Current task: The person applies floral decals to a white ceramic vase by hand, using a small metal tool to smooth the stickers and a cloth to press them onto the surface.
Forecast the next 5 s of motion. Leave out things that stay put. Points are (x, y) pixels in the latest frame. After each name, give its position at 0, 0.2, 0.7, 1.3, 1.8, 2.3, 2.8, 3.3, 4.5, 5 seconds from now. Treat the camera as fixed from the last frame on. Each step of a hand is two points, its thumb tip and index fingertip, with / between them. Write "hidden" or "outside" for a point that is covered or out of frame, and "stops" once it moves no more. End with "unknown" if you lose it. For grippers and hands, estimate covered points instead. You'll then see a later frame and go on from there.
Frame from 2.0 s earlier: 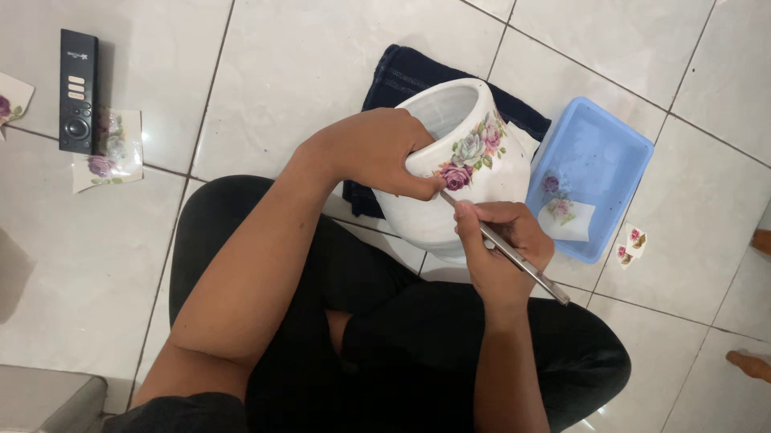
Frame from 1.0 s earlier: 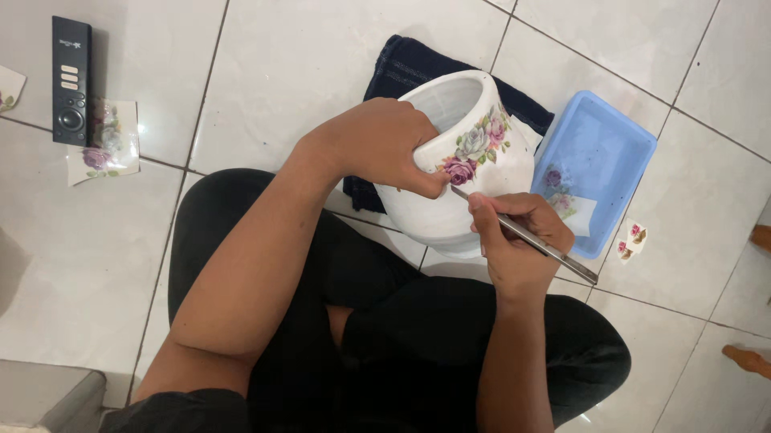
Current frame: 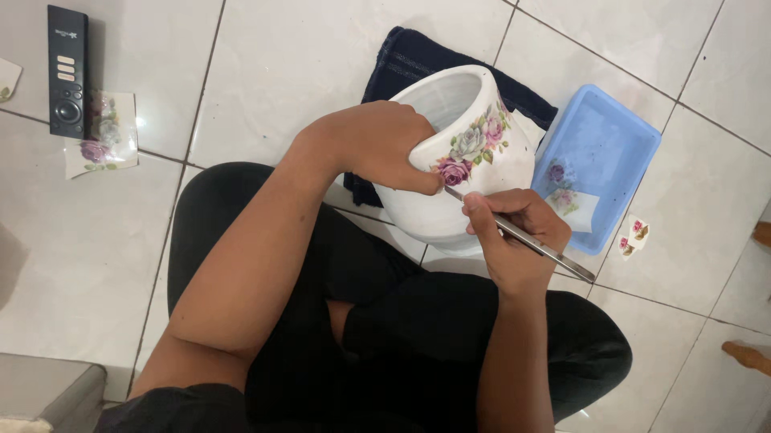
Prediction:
slim metal craft knife: (519, 235) (519, 235) (525, 233) (539, 220) (547, 202) (553, 190) (559, 181) (575, 177) (548, 189) (540, 192)
left hand: (443, 189)/(422, 174) (441, 191)/(423, 175) (445, 190)/(418, 174) (446, 192)/(416, 175) (444, 196)/(418, 173) (443, 196)/(417, 173) (453, 191)/(416, 172) (453, 193)/(393, 162) (473, 156)/(393, 144) (465, 147)/(413, 174)
right hand: (467, 199)/(482, 205) (467, 201)/(481, 206) (475, 199)/(490, 208) (474, 194)/(495, 194) (481, 184)/(497, 188) (490, 178)/(511, 186) (500, 176)/(523, 183) (525, 162)/(548, 173) (488, 178)/(509, 186) (482, 178)/(507, 183)

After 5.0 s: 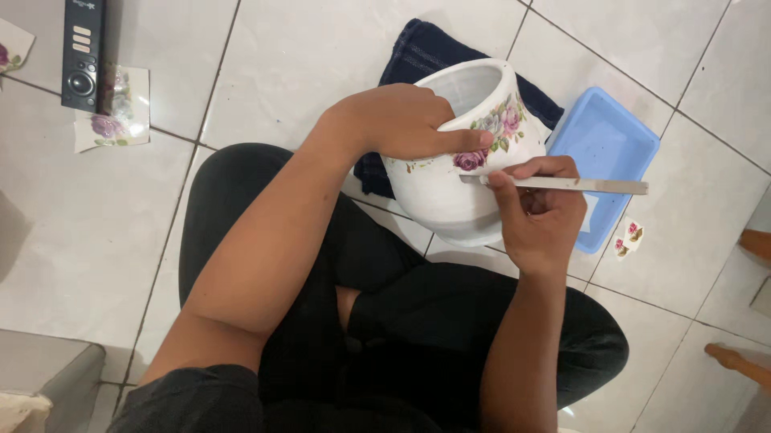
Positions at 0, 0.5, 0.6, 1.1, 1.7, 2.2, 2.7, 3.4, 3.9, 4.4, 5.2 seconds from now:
white ceramic vase with rose pattern: (464, 154) (462, 154) (462, 154) (462, 154) (463, 161) (470, 159) (474, 164) (470, 170) (475, 168) (473, 194) (503, 184)
slim metal craft knife: (554, 184) (547, 185) (555, 183) (560, 209) (479, 193) (457, 195) (448, 198) (484, 212) (444, 208) (620, 165) (560, 126)
left hand: (485, 137)/(428, 163) (484, 137)/(426, 162) (484, 138)/(426, 162) (482, 137)/(427, 159) (482, 133)/(413, 126) (469, 124)/(438, 129) (458, 115)/(444, 119) (453, 116)/(445, 120) (452, 119)/(441, 127) (470, 152)/(423, 158) (493, 100)/(469, 95)
right hand: (499, 168)/(522, 174) (493, 173)/(519, 179) (497, 171)/(522, 177) (505, 183)/(511, 178) (446, 189)/(456, 192) (454, 194)/(449, 203) (456, 202)/(452, 217) (475, 219)/(489, 234) (442, 224)/(454, 234) (604, 178)/(621, 180) (575, 117)/(569, 131)

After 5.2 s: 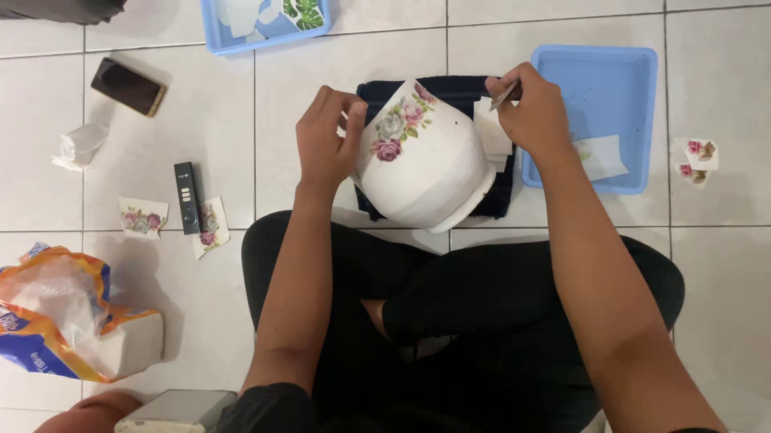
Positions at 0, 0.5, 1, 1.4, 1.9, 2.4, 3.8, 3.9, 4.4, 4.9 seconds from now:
white ceramic vase with rose pattern: (424, 159) (425, 165) (427, 170) (410, 178) (402, 176) (414, 163) (421, 174) (422, 172) (421, 178) (417, 176)
slim metal craft knife: (506, 94) (521, 105) (529, 106) (486, 144) (473, 161) hidden hidden hidden hidden hidden
left hand: (363, 107)/(365, 112) (429, 170)/(421, 116) (361, 126)/(380, 152) (374, 128)/(364, 146) (347, 134)/(349, 135) (332, 108)/(360, 100) (390, 125)/(400, 104) (395, 120)/(396, 110) (390, 122)/(388, 112) (407, 132)/(382, 121)
right hand: (491, 82)/(501, 94) (489, 100)/(495, 97) (501, 102)/(507, 102) (498, 158)/(477, 150) (596, 138)/(592, 148) (619, 94)/(611, 111) (476, 68)/(449, 75) (439, 90)/(423, 95) (385, 186)/(379, 123) (505, 84)/(496, 89)

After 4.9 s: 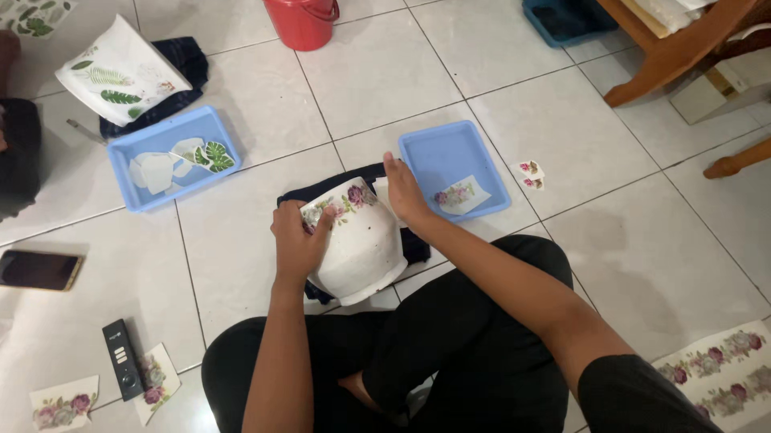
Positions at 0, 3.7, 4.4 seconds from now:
left hand: (333, 209)/(310, 209) (277, 394)/(263, 398) (339, 216)/(326, 212)
right hand: (387, 153)/(385, 162) (322, 226)/(333, 187) (428, 172)/(450, 170)

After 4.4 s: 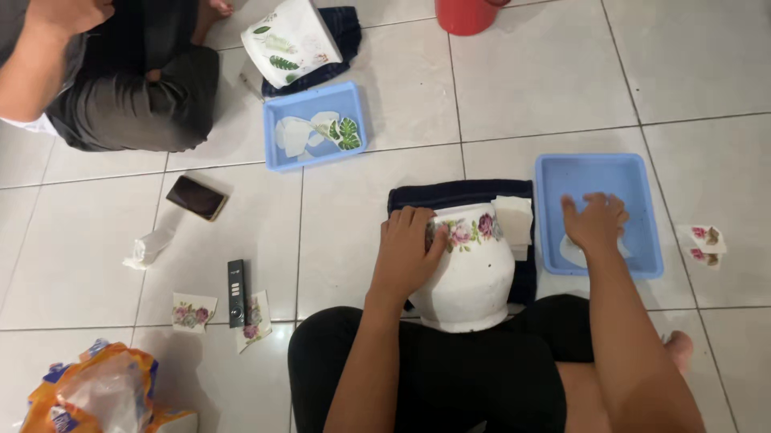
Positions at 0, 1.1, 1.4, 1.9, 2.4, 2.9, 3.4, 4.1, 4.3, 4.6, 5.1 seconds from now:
rose decal on white backing paper: (583, 250) (581, 245) (581, 243) (577, 242) (574, 243) (574, 243) (594, 214) (609, 191) (599, 192) (601, 208) (595, 204)
left hand: (448, 230)/(435, 220) (457, 231)/(443, 214) (457, 230)/(445, 213) (456, 230)/(441, 211) (457, 229)/(444, 211) (455, 229)/(443, 210) (453, 230)/(441, 212) (451, 229)/(439, 213) (449, 230)/(438, 213) (445, 234)/(436, 216) (411, 233)/(401, 251)
right hand: (558, 197)/(585, 200) (570, 224)/(612, 216) (582, 220)/(617, 217) (586, 230)/(621, 225) (576, 250)/(634, 223) (588, 239)/(606, 235) (610, 199)/(616, 200) (624, 182)/(624, 181) (628, 183)/(623, 183) (633, 210)/(624, 210) (619, 204)/(632, 219)

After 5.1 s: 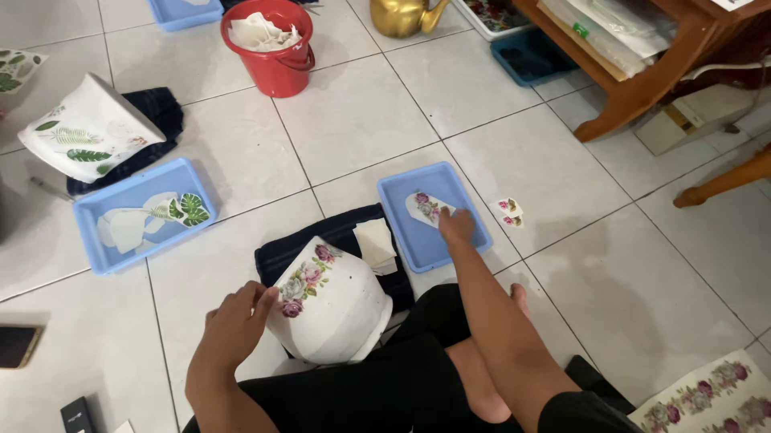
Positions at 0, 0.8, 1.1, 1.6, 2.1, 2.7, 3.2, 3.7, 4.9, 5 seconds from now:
white ceramic vase with rose pattern: (328, 302) (328, 297) (329, 295) (324, 291) (321, 296) (340, 292) (336, 298) (307, 307) (332, 286) (330, 290)
rose decal on white backing paper: (429, 209) (426, 216) (431, 218) (427, 228) (427, 228) (427, 228) (427, 228) (429, 224) (418, 217) (415, 220)
left hand: (272, 288)/(270, 309) (287, 271)/(283, 286) (291, 264)/(284, 277) (269, 252)/(276, 264) (283, 257)/(280, 276) (314, 270)/(298, 291) (320, 283)/(309, 288) (303, 282)/(290, 298) (301, 268)/(277, 290) (299, 270)/(276, 290)
right hand: (444, 204)/(459, 212) (410, 229)/(410, 229) (439, 215)/(440, 212) (346, 197)/(342, 207) (279, 244)/(272, 244) (314, 208)/(316, 217) (337, 199)/(314, 236) (434, 208)/(446, 212) (420, 224)/(439, 209) (417, 231)/(435, 212)

